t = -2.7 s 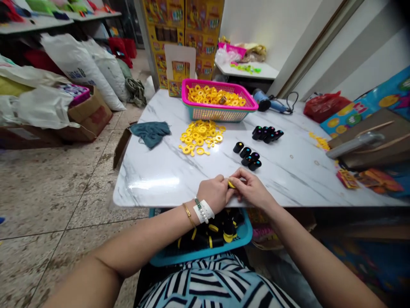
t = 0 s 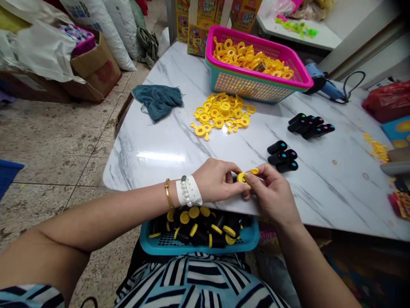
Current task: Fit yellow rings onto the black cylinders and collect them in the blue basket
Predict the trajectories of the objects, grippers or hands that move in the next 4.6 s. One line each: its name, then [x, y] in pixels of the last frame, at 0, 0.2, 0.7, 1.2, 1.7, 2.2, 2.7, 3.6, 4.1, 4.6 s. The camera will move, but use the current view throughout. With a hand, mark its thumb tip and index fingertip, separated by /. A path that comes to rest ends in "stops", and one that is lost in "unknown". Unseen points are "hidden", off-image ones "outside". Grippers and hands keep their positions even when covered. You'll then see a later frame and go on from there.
black cylinder with yellow dot: [237, 178] [240, 173] [239, 180] [237, 185] [229, 207] hidden hidden hidden hidden hidden
yellow ring cap: [243, 177] [245, 172] [244, 180] [244, 184] [233, 204] hidden hidden hidden hidden hidden
yellow ring cap: hidden hidden hidden hidden hidden hidden [235, 137] [280, 180] [287, 192] [278, 190]
yellow ring cap: hidden hidden hidden hidden hidden [226, 146] [244, 147] stops
left hand: [248, 186]/[243, 180] [247, 183]/[243, 180] [244, 188]/[245, 179] [242, 190]/[234, 179] [220, 167]/[215, 158] [219, 155]/[220, 150] [231, 142]/[228, 140] [296, 185]/[286, 198] [284, 172]/[271, 154] [273, 163]/[269, 153]
right hand: [246, 173]/[253, 177] [248, 172]/[253, 174] [253, 172]/[251, 179] [240, 189]/[240, 178] [229, 204]/[234, 204] [214, 232]/[204, 220] [272, 188]/[265, 187] [287, 183]/[276, 174] [293, 192]/[282, 191] [279, 191]/[272, 188]

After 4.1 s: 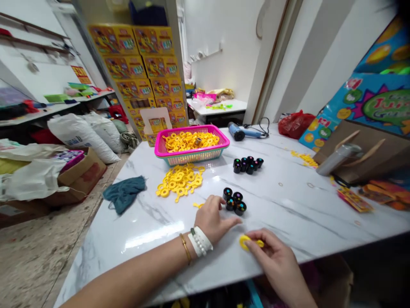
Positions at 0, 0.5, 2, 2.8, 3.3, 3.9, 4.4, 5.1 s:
black cylinder with teal dot: [231, 204] [228, 205] [212, 250] [214, 251] outside hidden hidden hidden
yellow ring cap: [246, 242] [242, 243] [217, 246] [218, 246] outside hidden hidden hidden
black cylinder with blue dot: [240, 208] [240, 208] [240, 208] [240, 208] [240, 208] [240, 208] [243, 209] [226, 232]
yellow ring cap: [201, 206] [201, 206] [201, 206] [201, 206] [201, 206] [233, 230] [254, 214] [226, 233]
left hand: [240, 220]/[225, 206] [231, 213]/[227, 205] [223, 257]/[217, 243] [221, 255]/[217, 247] [202, 251]/[208, 230] [230, 228]/[234, 239] [246, 220]/[237, 208] [237, 246]/[231, 237]
right hand: [247, 241]/[246, 242] [240, 245]/[240, 241] [217, 236]/[219, 239] [211, 247]/[214, 243] outside/[236, 307] [254, 294]/[248, 274] [250, 215]/[248, 210] [224, 229]/[225, 222]

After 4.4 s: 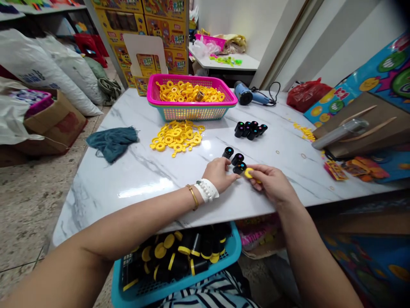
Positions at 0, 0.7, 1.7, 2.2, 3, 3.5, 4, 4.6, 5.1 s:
black cylinder with blue dot: [239, 169] [220, 186] [219, 186] [218, 187] [218, 185] [220, 215] hidden hidden hidden
yellow ring cap: [249, 173] [222, 186] [221, 185] [221, 186] [222, 185] [224, 224] hidden hidden hidden
yellow ring cap: hidden hidden hidden hidden hidden hidden hidden [190, 176] [221, 197]
left hand: [241, 178]/[233, 167] [230, 197]/[225, 190] [229, 194]/[224, 192] [230, 195]/[224, 183] [228, 196]/[223, 189] [215, 208]/[216, 198] [195, 158]/[189, 153] [187, 179]/[191, 179] [217, 165]/[219, 151]
right hand: [246, 173]/[243, 169] [221, 182]/[222, 177] [223, 183]/[229, 184] [224, 182]/[230, 184] [215, 182]/[220, 181] [220, 227]/[223, 215] [221, 232]/[208, 224] [230, 220]/[219, 207] [226, 203]/[217, 196]

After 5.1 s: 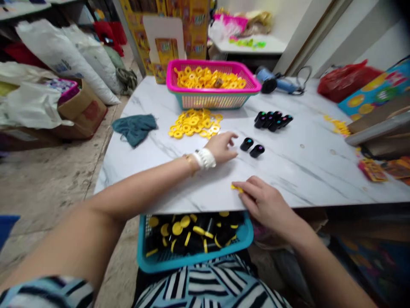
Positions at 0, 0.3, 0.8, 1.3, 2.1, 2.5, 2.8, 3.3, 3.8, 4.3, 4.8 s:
black cylinder with teal dot: [247, 144] [247, 146] [226, 180] [223, 181] [223, 181] [221, 182] [222, 179] [230, 204] hidden hidden hidden
yellow ring cap: [237, 187] [245, 194] [240, 187] [228, 180] [228, 179] [228, 180] [229, 178] [234, 212] hidden hidden hidden
black cylinder with purple dot: [257, 151] [257, 151] [257, 151] [257, 151] [257, 151] [257, 151] [257, 151] [257, 151] [257, 151] [257, 151] [223, 159]
left hand: [234, 156]/[237, 142] [247, 152]/[249, 142] [227, 190]/[227, 179] [232, 191]/[226, 185] [230, 183]/[232, 177] [231, 187]/[228, 179] [233, 188]/[230, 181] [225, 202]/[228, 185] [223, 184]/[224, 179] [220, 166]/[219, 163] [228, 168]/[228, 161]
right hand: [243, 194]/[233, 187] [246, 195]/[241, 192] [238, 182]/[238, 183] [227, 174]/[235, 177] [229, 181]/[232, 173] [229, 176]/[234, 177] [224, 177]/[231, 173] [234, 216]/[239, 202] [219, 223]/[213, 210] [248, 219]/[240, 208] [236, 163]/[228, 160]

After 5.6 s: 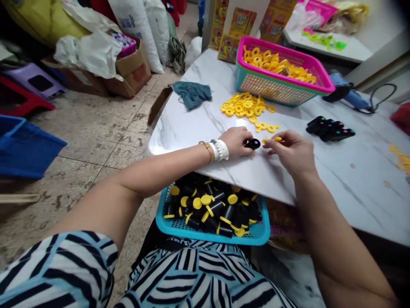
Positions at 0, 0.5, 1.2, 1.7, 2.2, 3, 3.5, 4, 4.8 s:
black cylinder with purple dot: [252, 144] [250, 151] [252, 153] [249, 151] [248, 162] hidden hidden hidden hidden
yellow ring cap: [269, 141] [261, 149] [258, 151] [255, 151] [253, 162] hidden hidden hidden hidden
left hand: [253, 154]/[250, 147] [253, 161]/[246, 155] [258, 146]/[251, 153] [259, 157]/[254, 153] [252, 173]/[246, 167] [202, 198]/[209, 185] [196, 194]/[205, 178] [279, 164]/[293, 133] [331, 148]/[325, 127]
right hand: [265, 142]/[270, 142] [265, 144]/[271, 148] [258, 143]/[264, 149] [263, 142]/[261, 149] [248, 166]/[250, 161] [217, 192]/[218, 176] [226, 209]/[229, 188] [333, 148]/[400, 125] [307, 144]/[326, 121]

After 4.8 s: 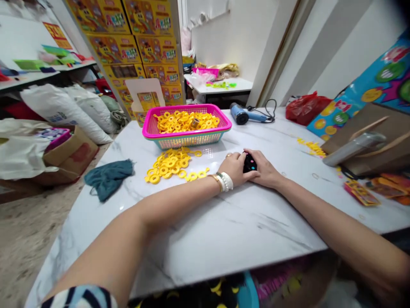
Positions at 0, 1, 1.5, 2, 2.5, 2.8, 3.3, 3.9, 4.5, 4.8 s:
bunch of black cylinders: [249, 163] [203, 215] [207, 216] stops
black cylinder with purple dot: hidden [197, 228] [184, 241] [178, 271] [178, 282] [179, 282] [180, 283] [178, 280] [174, 284] [175, 286]
yellow ring cap: [202, 175] [202, 175] [206, 175] [205, 284] [180, 283] [182, 282] [184, 284] [182, 280] [179, 280] [178, 282]
left hand: [259, 174]/[247, 155] [220, 262]/[197, 193] [196, 253]/[177, 220] [182, 283]/[179, 263] [181, 291]/[181, 273] [182, 292]/[181, 272] [182, 291]/[182, 271] [181, 295]/[181, 276] [184, 299]/[181, 266] [180, 295]/[182, 264]
right hand: [242, 176]/[244, 151] [214, 254]/[207, 196] [203, 178]/[205, 173] [211, 286]/[205, 273] [182, 278]/[190, 276] [184, 274]/[190, 273] [186, 283]/[192, 268] [180, 277]/[188, 270] [182, 277]/[195, 275] [178, 282]/[192, 282]

